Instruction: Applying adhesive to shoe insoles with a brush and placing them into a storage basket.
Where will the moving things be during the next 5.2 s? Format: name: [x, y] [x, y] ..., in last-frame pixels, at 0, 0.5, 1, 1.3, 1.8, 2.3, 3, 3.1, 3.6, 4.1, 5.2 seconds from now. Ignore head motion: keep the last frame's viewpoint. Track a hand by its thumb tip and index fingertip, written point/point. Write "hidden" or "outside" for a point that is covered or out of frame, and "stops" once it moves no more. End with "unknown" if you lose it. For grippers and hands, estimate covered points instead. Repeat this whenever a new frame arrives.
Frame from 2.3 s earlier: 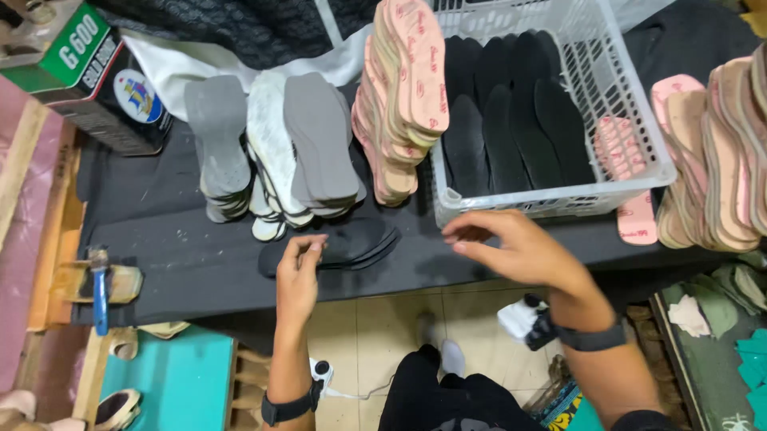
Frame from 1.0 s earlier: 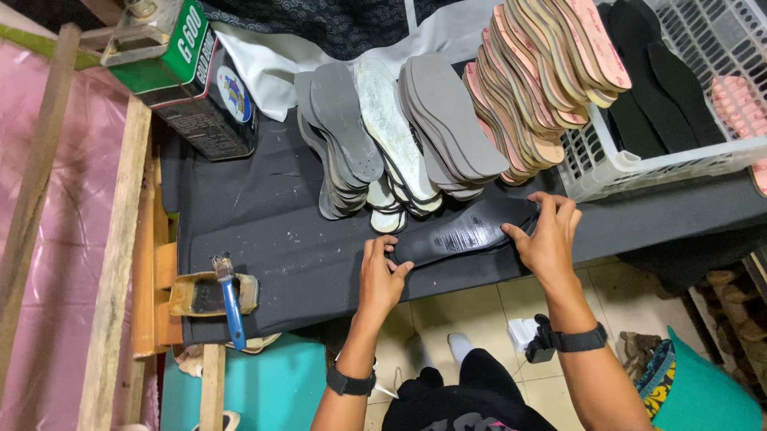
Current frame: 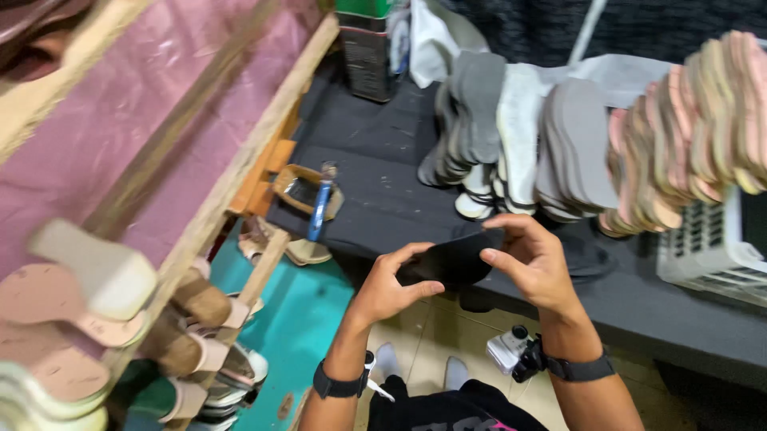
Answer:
black insole: [451, 260] [284, 279] [263, 273] [268, 269] [271, 267] [274, 267] [280, 263] [288, 263] [345, 262] [395, 270] [470, 263]
blue-handled glue brush: [321, 204] [321, 204] [325, 198] [327, 198] [317, 208] [334, 192] [339, 196] [331, 203] [369, 227] [459, 248] [508, 321]
left hand: [443, 288]/[436, 248] [267, 256]/[307, 246] [242, 244]/[283, 241] [250, 241]/[287, 239] [257, 240]/[293, 243] [256, 241]/[295, 240] [253, 242]/[306, 242] [259, 243]/[310, 238] [317, 236]/[370, 246] [367, 233]/[425, 241] [437, 221]/[490, 223]
right hand: [487, 253]/[490, 225] [315, 212]/[305, 186] [327, 223]/[300, 206] [313, 207]/[308, 198] [303, 217]/[299, 208] [321, 193]/[321, 189] [324, 201]/[324, 193] [316, 210]/[315, 201] [358, 241]/[349, 231] [447, 261]/[449, 250] [523, 350]/[517, 336]

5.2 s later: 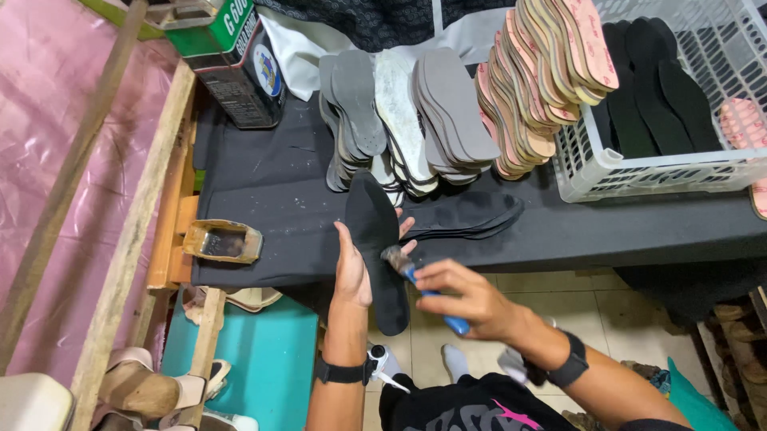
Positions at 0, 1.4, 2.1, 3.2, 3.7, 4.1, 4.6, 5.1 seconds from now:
black insole: [380, 249] [425, 216] [435, 207] [423, 208] [420, 212] [431, 218] [428, 215] [414, 230]
blue-handled glue brush: [424, 290] [501, 252] [508, 268] [470, 311] [466, 296] [491, 264] [492, 281] [461, 316]
left hand: [334, 222]/[388, 205] [385, 178]/[440, 171] [397, 171]/[448, 163] [386, 175]/[433, 169] [384, 179]/[431, 173] [395, 181]/[444, 177] [392, 180]/[442, 178] [377, 202]/[425, 194]
right hand: [438, 311]/[424, 302] [503, 267]/[501, 259] [517, 287]/[510, 275] [479, 331]/[471, 323] [473, 323]/[463, 308] [490, 282]/[488, 275] [488, 294]/[490, 288] [461, 323]/[458, 317]

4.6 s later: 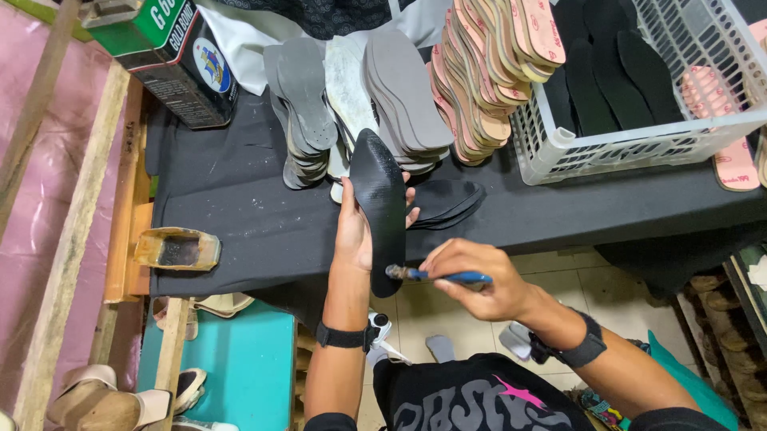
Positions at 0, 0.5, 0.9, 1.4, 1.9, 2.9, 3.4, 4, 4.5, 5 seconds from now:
black insole: [382, 211] [368, 228] [357, 262] [330, 261] [312, 270] [276, 303] [266, 292] [285, 288] [274, 273] [265, 283]
blue-handled glue brush: [439, 275] [408, 314] [390, 208] [305, 227] [287, 225] [244, 306] [240, 353] [245, 294] [246, 303] [225, 350]
left hand: [342, 178]/[394, 171] [328, 202]/[378, 189] [326, 227]/[373, 219] [302, 231]/[344, 225] [284, 241]/[329, 238] [224, 246]/[294, 231] [209, 239]/[276, 236] [237, 224]/[303, 231] [231, 217]/[293, 228] [212, 230]/[279, 234]
right hand: [436, 289]/[436, 283] [409, 321]/[403, 316] [386, 218]/[380, 207] [308, 241]/[291, 229] [288, 232]/[274, 222] [249, 324]/[228, 317] [244, 377]/[227, 369] [256, 310]/[235, 299] [247, 314]/[239, 304] [236, 374]/[212, 363]

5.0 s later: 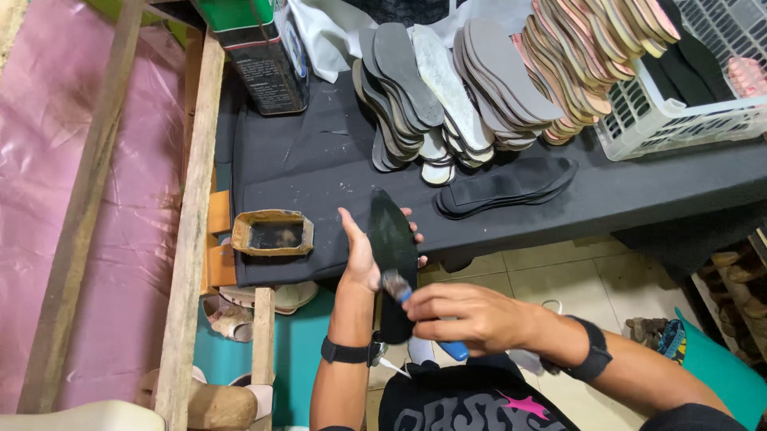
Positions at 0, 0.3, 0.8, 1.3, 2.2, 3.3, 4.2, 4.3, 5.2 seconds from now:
black insole: [394, 261] [397, 261] [410, 276] [425, 265] [504, 233] [496, 235] [306, 325] [300, 328] [402, 243]
blue-handled glue brush: [423, 315] [428, 295] [440, 250] [472, 219] [530, 245] [531, 248] [309, 219] [303, 227] [302, 228]
left hand: [337, 208]/[407, 211] [343, 208]/[412, 212] [362, 211]/[433, 218] [380, 214]/[445, 229] [447, 197]/[494, 207] [447, 206]/[485, 211] [253, 305]/[297, 276] [250, 308]/[293, 278] [349, 216]/[397, 204]
right hand: [435, 340]/[419, 327] [427, 308]/[422, 298] [445, 266]/[436, 253] [470, 226]/[468, 215] [537, 252]/[537, 242] [538, 251]/[535, 241] [315, 237]/[296, 224] [321, 252]/[288, 238] [437, 244]/[426, 236]

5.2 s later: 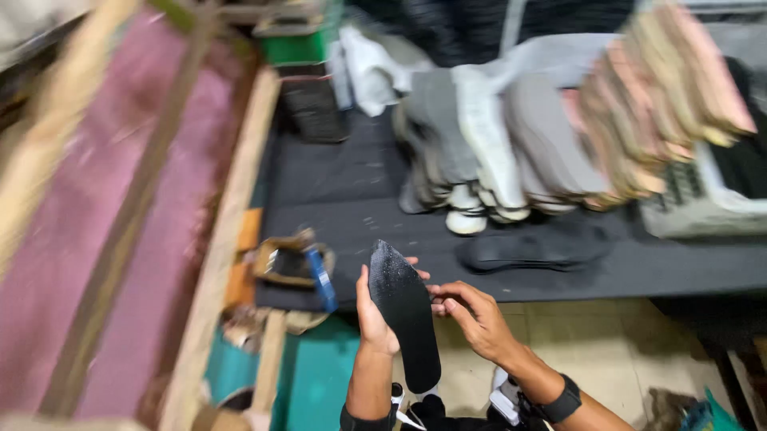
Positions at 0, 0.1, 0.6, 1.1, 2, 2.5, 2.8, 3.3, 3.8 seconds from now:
black insole: [407, 314] [445, 308] [696, 333] outside outside [719, 89] [669, 85] [632, 103] [700, 95]
left hand: [363, 266]/[411, 259] [409, 255]/[459, 253] [737, 266]/outside outside outside outside outside outside outside
right hand: [448, 304]/[437, 293] [493, 299]/[481, 287] outside outside outside outside/[725, 8] [684, 36]/[686, 36] [643, 57]/[647, 56] outside

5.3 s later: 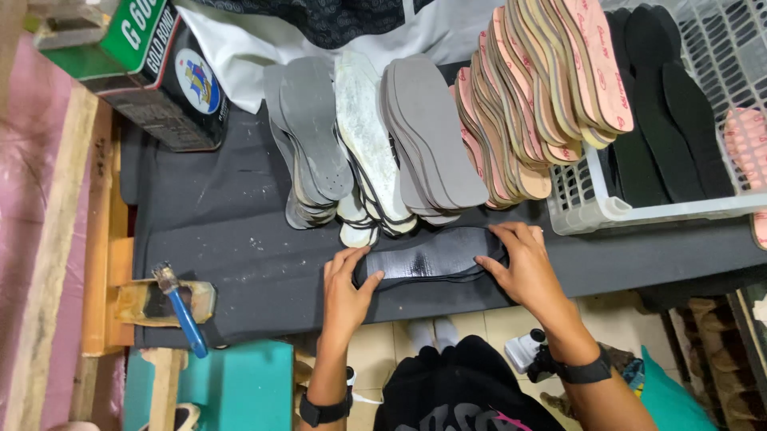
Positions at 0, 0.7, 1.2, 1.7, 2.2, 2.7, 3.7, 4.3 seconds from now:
black insole: [429, 255] [435, 263] [372, 312] [139, 429] outside [102, 424] [110, 409] [205, 368]
blue-handled glue brush: [181, 311] [181, 311] [181, 311] [181, 311] [175, 302] [155, 321] [160, 306] [282, 287]
left hand: [380, 276]/[366, 249] [381, 278]/[364, 261] [338, 345]/[327, 333] [184, 398]/[207, 372] [132, 407]/[158, 383] [124, 398]/[155, 378] [100, 387]/[148, 351] [184, 340]/[248, 317]
right hand: [479, 261]/[490, 228] [477, 266]/[491, 233] [431, 286]/[438, 272] [174, 350]/[162, 338] [186, 340]/[135, 341] [131, 350]/[117, 345] [130, 330]/[117, 324] [264, 316]/[264, 301]

